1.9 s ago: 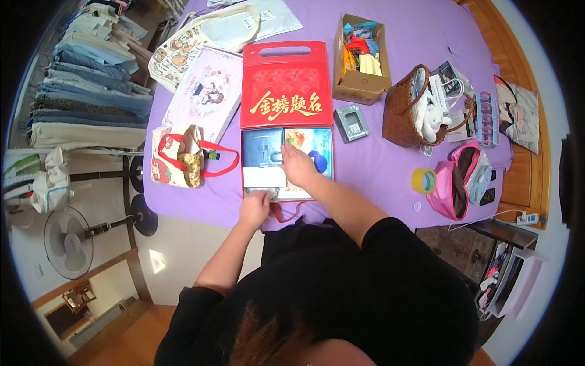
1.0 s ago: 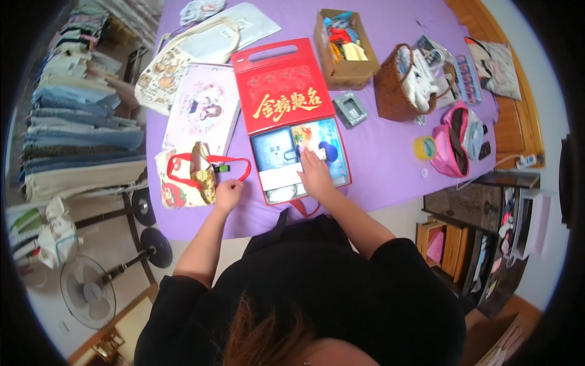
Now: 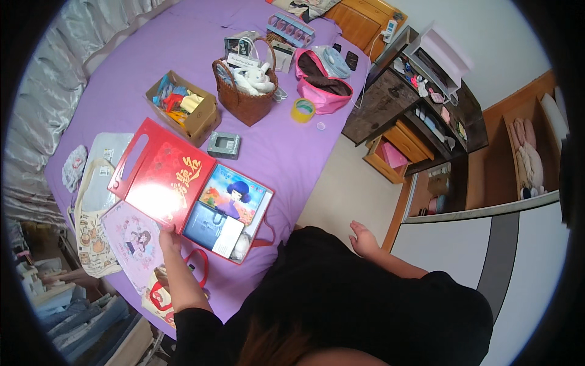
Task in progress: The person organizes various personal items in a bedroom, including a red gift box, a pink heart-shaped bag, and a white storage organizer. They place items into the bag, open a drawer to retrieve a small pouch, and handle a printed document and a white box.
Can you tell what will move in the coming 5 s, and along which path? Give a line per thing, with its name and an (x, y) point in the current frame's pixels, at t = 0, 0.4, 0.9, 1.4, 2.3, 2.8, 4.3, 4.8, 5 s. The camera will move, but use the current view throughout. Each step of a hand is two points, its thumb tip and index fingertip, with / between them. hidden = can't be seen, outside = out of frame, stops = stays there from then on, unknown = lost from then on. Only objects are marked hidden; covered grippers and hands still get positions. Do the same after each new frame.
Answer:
red gift box: (198, 195) (199, 198) (200, 206) (222, 185) (226, 199) (227, 178) (292, 135) stops
left hand: (172, 224)/(170, 217) (162, 222)/(158, 216) (152, 227)/(150, 222) (158, 240)/(155, 239) (156, 271)/(153, 271) (143, 222)/(134, 233) (281, 119)/(278, 120) (407, 78)/(407, 81) (417, 70)/(417, 72)
right hand: (352, 237)/(352, 225) (349, 232)/(348, 219) (340, 223)/(339, 211) (324, 181)/(322, 171) (333, 158)/(332, 154) (346, 173)/(347, 174) (402, 182)/(403, 182) (438, 131)/(434, 131) (449, 123)/(445, 123)

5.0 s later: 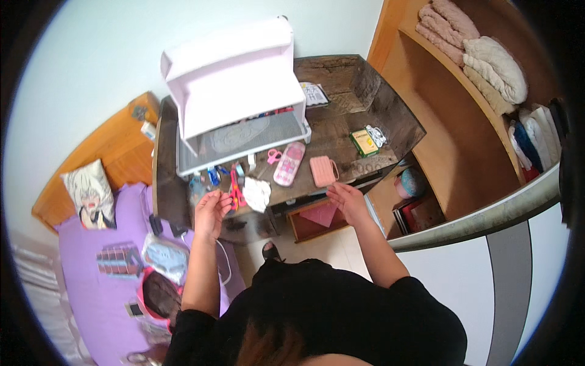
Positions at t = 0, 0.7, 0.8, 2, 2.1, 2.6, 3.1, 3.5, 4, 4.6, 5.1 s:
pink patterned pencil case: (289, 164) (289, 164) (289, 164) (289, 164) (289, 164) (289, 164) (289, 164) (308, 158) (304, 164) stops
small pink ribbed case: (323, 171) (323, 171) (323, 171) (323, 171) (323, 171) (323, 171) (320, 166) (333, 153) (334, 149) (342, 151) (342, 151)
white pouch with printed characters: (313, 94) (313, 94) (313, 94) (304, 101) (302, 101) (311, 100) (311, 100) (311, 100) (311, 100) hidden hidden
left hand: (216, 193)/(220, 193) (241, 113)/(245, 109) (246, 113)/(247, 109) (233, 121)/(234, 119) (231, 123)/(233, 120) (239, 118)/(237, 114) (267, 161)/(269, 160) (308, 178)/(302, 161) (277, 226)/(276, 223) (244, 255)/(243, 254) (232, 285)/(234, 284)
right hand: (338, 185)/(332, 185) (328, 125)/(326, 131) (317, 117)/(314, 124) (290, 119)/(292, 121) (288, 120)/(291, 123) (327, 123)/(328, 125) (318, 179)/(320, 158) (333, 159)/(328, 143) (329, 165)/(324, 148) (303, 201)/(298, 185) (298, 206)/(301, 197)

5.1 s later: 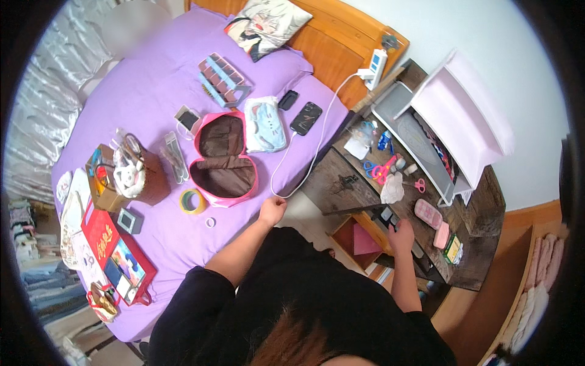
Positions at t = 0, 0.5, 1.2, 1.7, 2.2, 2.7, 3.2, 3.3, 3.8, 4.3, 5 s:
blue cat-face eye mask: (267, 124) (267, 124) (286, 131) (250, 201) (234, 218) (247, 169) (262, 131) (275, 123) (267, 119) (225, 187) (221, 181)
silver foil packet: (252, 124) (252, 124) (252, 124) (252, 124) (252, 124) (252, 124) (252, 124) (252, 124) (252, 124) (252, 124) (264, 128)
left hand: (283, 205)/(283, 204) (267, 178)/(267, 180) (286, 142)/(285, 138) (237, 202)/(247, 200) (213, 216)/(228, 218) (236, 184)/(239, 182) (218, 180)/(225, 181) (209, 193)/(215, 196) (201, 220)/(207, 223) (208, 215)/(214, 219) (211, 224)/(216, 228)
right hand: (391, 226)/(399, 225) (399, 221)/(406, 224) (400, 220)/(405, 224) (301, 201)/(303, 182) (251, 174)/(238, 181) (272, 139)/(254, 145) (277, 118)/(262, 127) (285, 115)/(279, 123) (273, 113)/(273, 123) (224, 187)/(226, 188) (267, 126)/(272, 126)

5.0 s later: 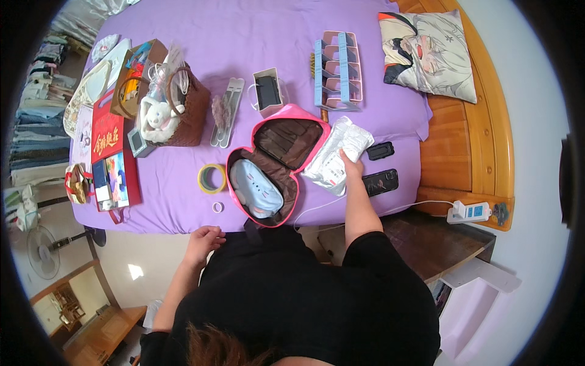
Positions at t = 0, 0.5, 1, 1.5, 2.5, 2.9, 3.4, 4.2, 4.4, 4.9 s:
pink heart-shaped bag: (276, 165) (276, 165) (276, 165) (280, 160) (281, 175) (279, 171) (292, 157) (289, 175) (292, 170) (292, 166)
blue cat-face eye mask: (256, 188) (256, 188) (256, 188) (256, 188) (256, 188) (256, 188) (256, 188) (256, 188) (256, 188) (280, 196)
silver foil packet: (337, 156) (306, 171) (257, 192) (250, 191) (260, 191) (270, 197) (270, 197) (272, 189) (272, 182) (277, 173)
left hand: (217, 228)/(220, 232) (217, 223)/(221, 227) (220, 228)/(222, 233) (270, 218)/(285, 203) (287, 210)/(296, 198) (238, 183)/(224, 184) (247, 193)/(244, 196) (276, 216)/(278, 213) (261, 210)/(260, 206) (273, 209)/(274, 204)
right hand: (340, 152)/(345, 153) (315, 178)/(313, 166) (259, 181)/(265, 169) (299, 184)/(302, 186) (311, 211)/(315, 210) (313, 156)/(312, 154) (326, 141)/(325, 143) (286, 201)/(278, 179) (291, 190)/(288, 170) (292, 180)/(289, 167)

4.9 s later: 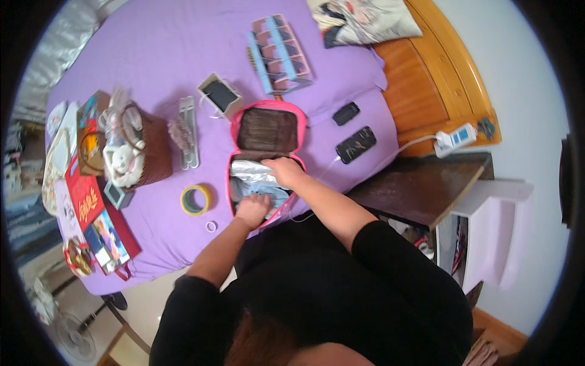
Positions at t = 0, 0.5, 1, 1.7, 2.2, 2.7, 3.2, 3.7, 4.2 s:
blue cat-face eye mask: (265, 192) (258, 176) (249, 182) (260, 180) (267, 180) stops
silver foil packet: (253, 171) (287, 179) hidden hidden (275, 204) (275, 204) (275, 204) hidden hidden
small white tape roll: (211, 226) (211, 226) (211, 226) (211, 224) (222, 218) (253, 197) (250, 201) (240, 204) (240, 205)
left hand: (263, 208)/(263, 203) (244, 193)/(244, 180) (252, 207)/(254, 201) (222, 232)/(208, 223) (219, 213)/(224, 208) (252, 195)/(256, 186) (250, 202)/(253, 196) (240, 204)/(242, 199) (238, 205)/(240, 201)
right hand: (271, 174)/(264, 162) (269, 200)/(271, 193) (267, 196)/(263, 189) (269, 196)/(268, 192) (279, 219)/(280, 213) (255, 218)/(256, 218) (264, 232)/(263, 231) (303, 252)/(302, 250) (398, 242)/(407, 243)

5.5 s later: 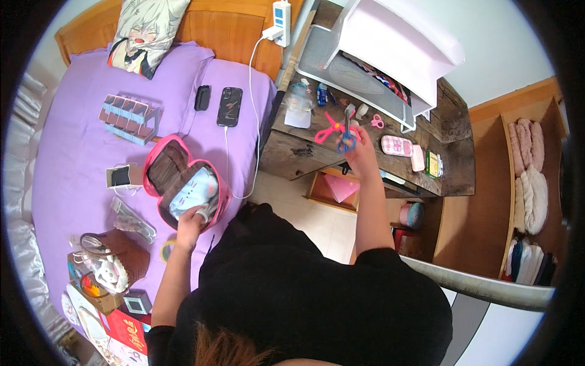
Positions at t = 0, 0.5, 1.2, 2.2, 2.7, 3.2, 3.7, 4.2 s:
small white tape roll: (201, 214) (218, 195) (191, 207) (215, 220) hidden hidden hidden hidden
bunch of pink and blue scissors: (338, 134) (228, 193) (199, 209) hidden hidden hidden hidden hidden
small clear plastic packet: (299, 97) (299, 97) (299, 97) (299, 97) (299, 97) (300, 98) (315, 99) (333, 121)
left hand: (200, 217)/(205, 210) (219, 196)/(227, 186) (195, 200)/(196, 195) (208, 222)/(211, 216) (215, 197)/(215, 196) (269, 166)/(268, 167) (283, 145)/(283, 148) (313, 124)/(312, 127)
right hand: (347, 138)/(349, 127) (230, 201)/(228, 183) (212, 206)/(209, 201) (238, 196)/(240, 195) (301, 157)/(304, 159) (293, 100)/(302, 105) (310, 108)/(310, 105) (326, 123)/(321, 116)

